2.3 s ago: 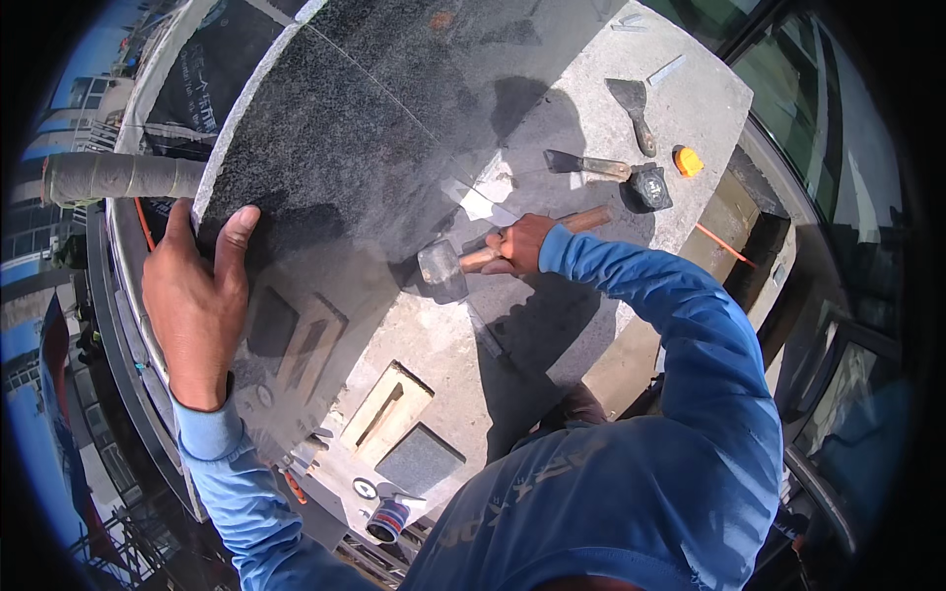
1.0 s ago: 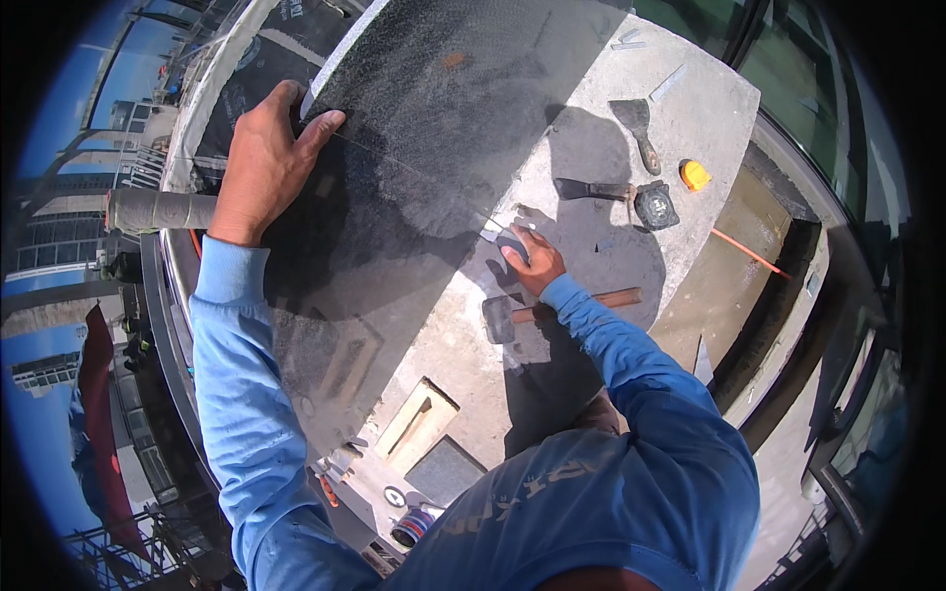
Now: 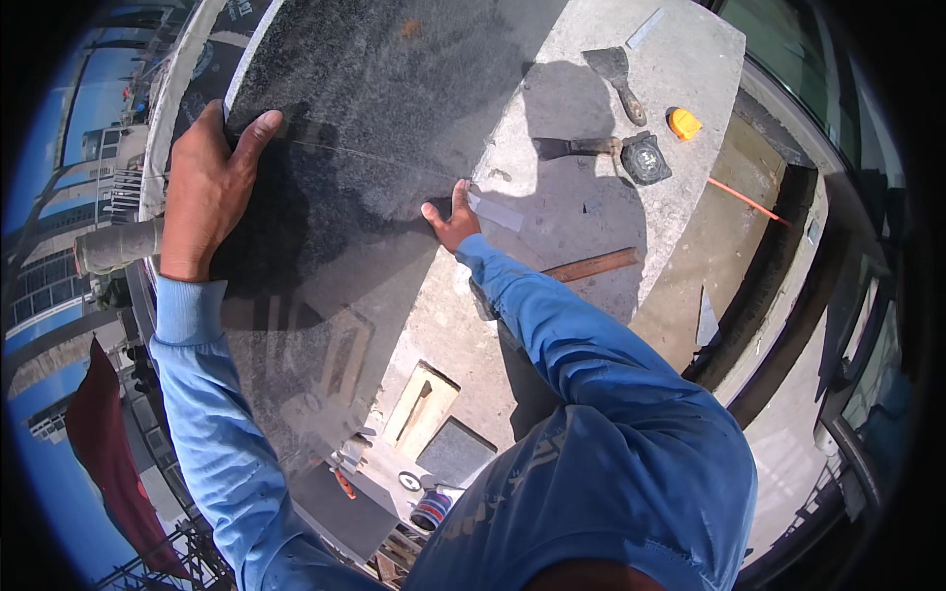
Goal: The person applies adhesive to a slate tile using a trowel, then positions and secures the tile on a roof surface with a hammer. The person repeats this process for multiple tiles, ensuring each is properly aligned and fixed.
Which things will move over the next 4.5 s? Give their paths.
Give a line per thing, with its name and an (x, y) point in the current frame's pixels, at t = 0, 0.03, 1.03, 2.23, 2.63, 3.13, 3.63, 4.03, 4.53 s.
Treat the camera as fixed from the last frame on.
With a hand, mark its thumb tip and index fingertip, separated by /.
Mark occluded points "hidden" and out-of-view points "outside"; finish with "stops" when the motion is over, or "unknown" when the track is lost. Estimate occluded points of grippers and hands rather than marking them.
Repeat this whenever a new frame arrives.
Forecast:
wide putty knife: (616, 80) (616, 80) (616, 80) (616, 80) (616, 80) (616, 80) (616, 80) (601, 64) (562, 319)
narrow putty knife: (576, 146) (576, 146) (576, 146) (576, 146) (576, 146) (576, 146) (568, 134) (597, 71) (541, 305)
left hand: (274, 114)/(229, 135) (275, 111)/(229, 133) (531, 343)/(527, 321) (364, 529)/(359, 526) (412, 500)/(406, 492) (430, 484)/(423, 477) (550, 397)/(542, 391) (551, 377)/(542, 371) (547, 325)/(560, 316)
right hand: (419, 206)/(462, 179) (420, 205)/(463, 179) (584, 313)/(582, 294) (477, 474)/(465, 459) (511, 468)/(508, 446) (556, 335)/(566, 306) (584, 144)/(571, 119) (616, 96)/(620, 82) (579, 333)/(560, 307)

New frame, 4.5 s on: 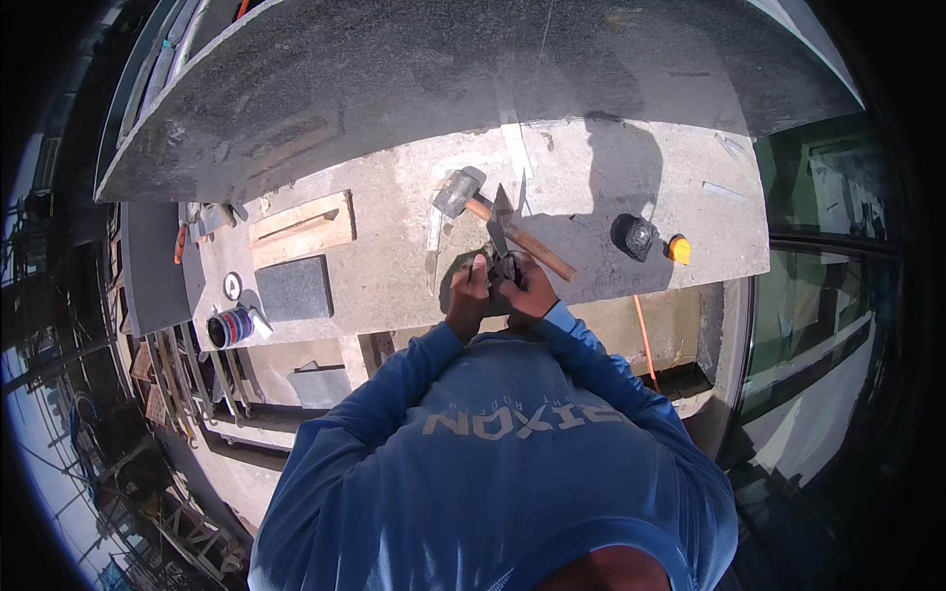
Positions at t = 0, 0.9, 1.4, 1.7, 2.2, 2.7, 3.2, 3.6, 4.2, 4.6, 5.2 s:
wide putty knife: (498, 263) (321, 298) (317, 300) (318, 302) (314, 303) (312, 296) (313, 296) (310, 296) stops
narrow putty knife: (498, 239) (307, 290) (279, 299) (285, 308) (279, 309) (308, 308) (310, 289) (309, 298) (307, 283) (302, 294) (299, 287)
left hand: (479, 258)/(489, 264) (337, 300)/(356, 305) (339, 299)/(354, 305) (337, 298)/(353, 304) (334, 295)/(350, 298) (333, 298)/(349, 302) (338, 296)/(351, 301) (333, 295)/(348, 300) (336, 292)/(349, 297) (332, 296)/(348, 299) (327, 295)/(346, 298)
right hand: (499, 284)/(502, 256) (321, 286)/(317, 276) (311, 297)/(309, 289) (299, 296)/(299, 290) (301, 296)/(300, 287) (324, 292)/(323, 284) (327, 270)/(330, 262) (328, 281)/(334, 274) (326, 282)/(316, 267) stops

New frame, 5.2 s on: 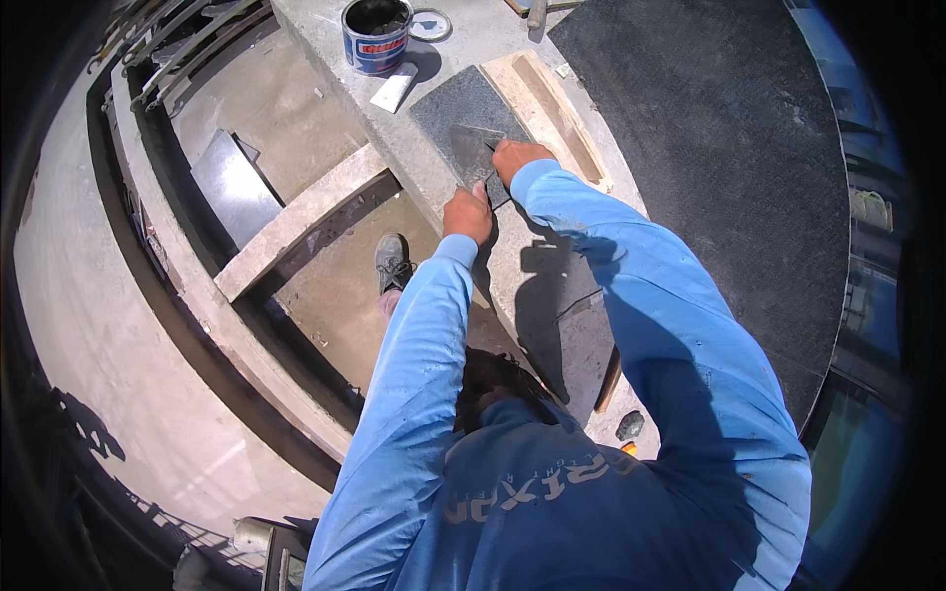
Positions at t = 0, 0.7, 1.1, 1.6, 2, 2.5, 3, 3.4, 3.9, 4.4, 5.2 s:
wide putty knife: (471, 158) (474, 159) (475, 163) (472, 144) (462, 159) (474, 138) (470, 159) (471, 147) (469, 150) (473, 152) (462, 134)
narrow putty knife: (491, 146) (484, 174) (488, 184) (531, 169) (473, 151) (460, 159) (457, 119) (471, 149) (481, 155) (497, 135) (451, 146)
left hand: (477, 183)/(467, 203) (480, 190)/(468, 204) (478, 188)/(466, 207) (467, 194)/(442, 181) (476, 193)/(452, 197) (484, 185)/(460, 191) (482, 185)/(459, 190) (480, 190)/(458, 192) (481, 186)/(459, 195) (478, 186)/(454, 191) (473, 187)/(451, 188)
right hand: (504, 171)/(507, 159) (503, 184)/(504, 174) (501, 191)/(505, 183) (532, 183)/(540, 177) (488, 170)/(489, 156) (486, 176)/(485, 162) (480, 153)/(479, 138) (490, 155)/(493, 145) (498, 169)/(500, 160) (509, 166)/(511, 155) (471, 161)/(472, 148)

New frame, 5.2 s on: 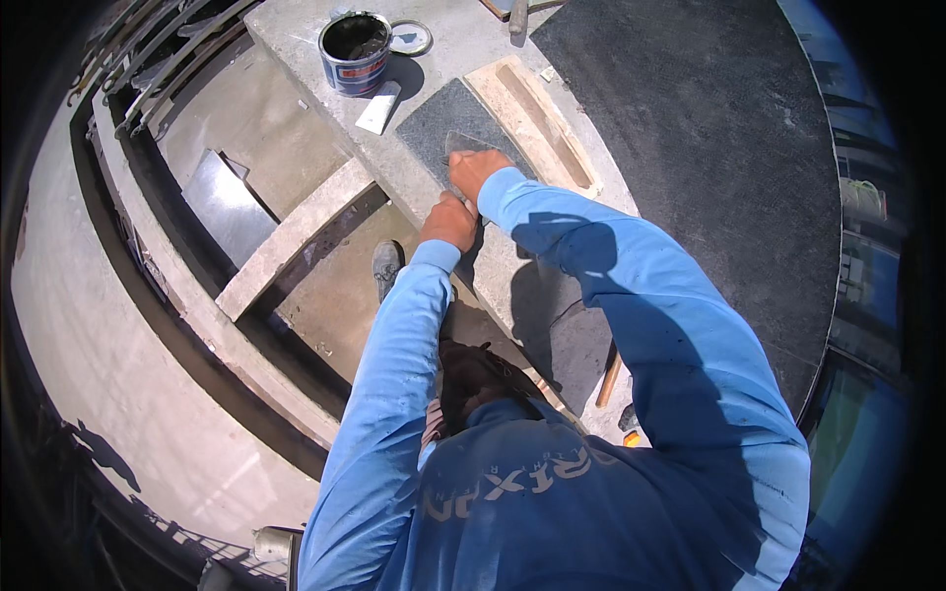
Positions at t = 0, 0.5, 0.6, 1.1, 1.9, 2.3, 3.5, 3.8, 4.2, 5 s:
wide putty knife: (458, 148) (457, 173) (443, 171) (466, 228) (480, 213) (497, 216) (374, 290) (317, 338) (281, 330) (459, 191)
narrow putty knife: (448, 160) (466, 147) (487, 182) (505, 193) (551, 254) (583, 284) (505, 262) (496, 217) (525, 133) (485, 212)
left hand: (471, 201)/(449, 202) (462, 211)/(439, 205) (453, 213)/(431, 198) (458, 247)/(460, 206) (441, 277)/(459, 230) (480, 272)/(451, 249) (407, 326)/(392, 306) (348, 359)/(334, 350) (297, 337)/(284, 339) (458, 220)/(448, 224)
right hand: (468, 175)/(469, 162) (484, 171)/(486, 159) (500, 187)/(499, 165) (491, 197)/(489, 169) (544, 256)/(536, 222) (574, 300)/(574, 246) (504, 279)/(506, 239) (505, 241)/(492, 212) (519, 160)/(525, 137) (496, 244)/(488, 215)

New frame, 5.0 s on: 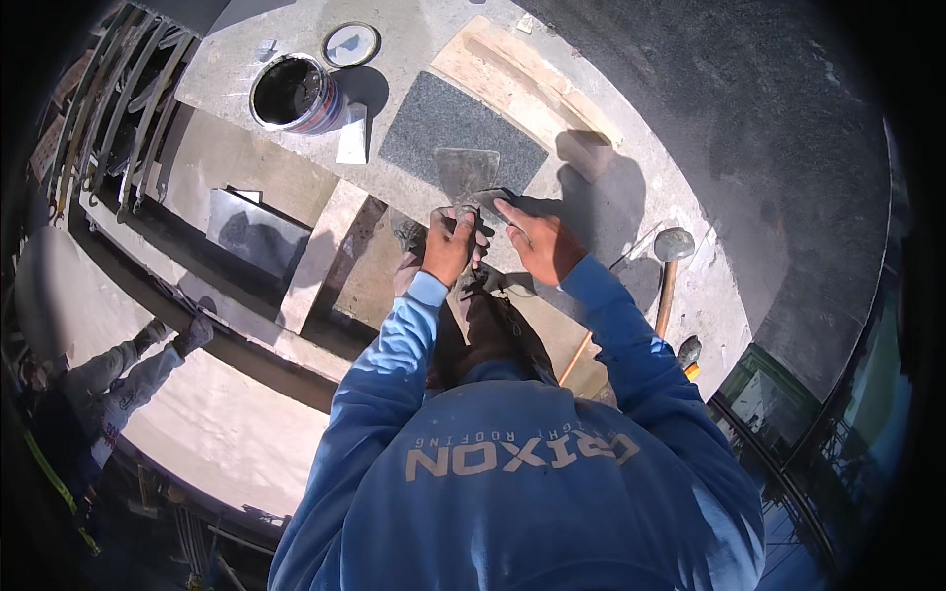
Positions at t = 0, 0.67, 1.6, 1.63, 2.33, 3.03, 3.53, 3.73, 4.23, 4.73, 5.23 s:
wide putty knife: (464, 183) (467, 173) (465, 185) (461, 185) (454, 180) (444, 204) (574, 249) (582, 256) (346, 279) (292, 244) (281, 220)
narrow putty knife: (495, 204) (487, 203) (500, 114) (499, 116) (452, 139) (590, 229) (569, 360) (593, 324) (483, 161) (297, 89) (309, 80)
left hand: (471, 215)/(463, 219) (476, 202)/(458, 206) (472, 221)/(455, 200) (467, 224)/(453, 196) (446, 234)/(456, 191) (460, 245)/(439, 218) (556, 297)/(557, 272) (559, 306)/(558, 268) (366, 299)/(357, 301) (304, 266)/(295, 269) (289, 247)/(278, 245)
right hand: (514, 236)/(500, 204) (490, 199)/(484, 175) (500, 130)/(496, 113) (505, 136)/(500, 115) (468, 166)/(464, 147) (582, 239)/(581, 213) (610, 334)/(589, 353) (617, 313)/(600, 331) (508, 187)/(491, 152) (301, 69)/(306, 66) (316, 78)/(331, 59)

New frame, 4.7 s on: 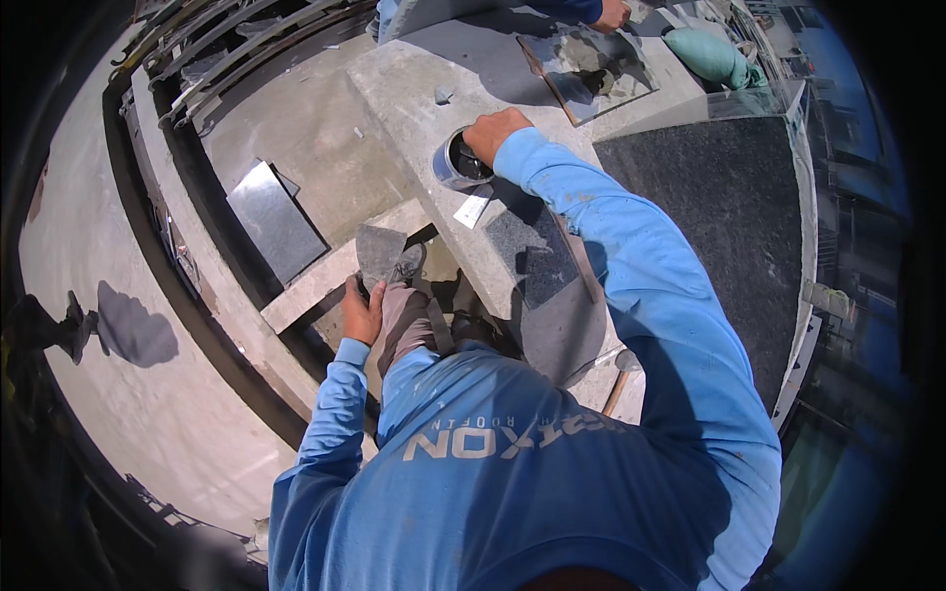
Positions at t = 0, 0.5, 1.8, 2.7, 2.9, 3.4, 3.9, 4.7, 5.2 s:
wide putty knife: (377, 260) (381, 236) (515, 97) (379, 197) (410, 184) (535, 164) (561, 168) (629, 221) (630, 307)
narrow putty knife: (470, 157) (481, 156) (575, 186) (505, 148) (522, 161) (619, 168) (624, 180) (645, 245) (673, 313)
left hand: (383, 283)/(364, 281) (383, 262)/(364, 254) (477, 140)/(458, 90) (370, 235)/(350, 215) (398, 222)/(377, 203) (502, 197)/(491, 153) (532, 198)/(518, 150) (602, 246)/(587, 202) (607, 321)/(597, 275)
right hand: (484, 147)/(484, 145) (493, 162)/(500, 151) (575, 205)/(580, 176) (518, 164)/(522, 150) (532, 179)/(535, 163) (619, 202)/(632, 167) (620, 212)/(638, 185) (610, 276)/(623, 252) (669, 330)/(640, 308)

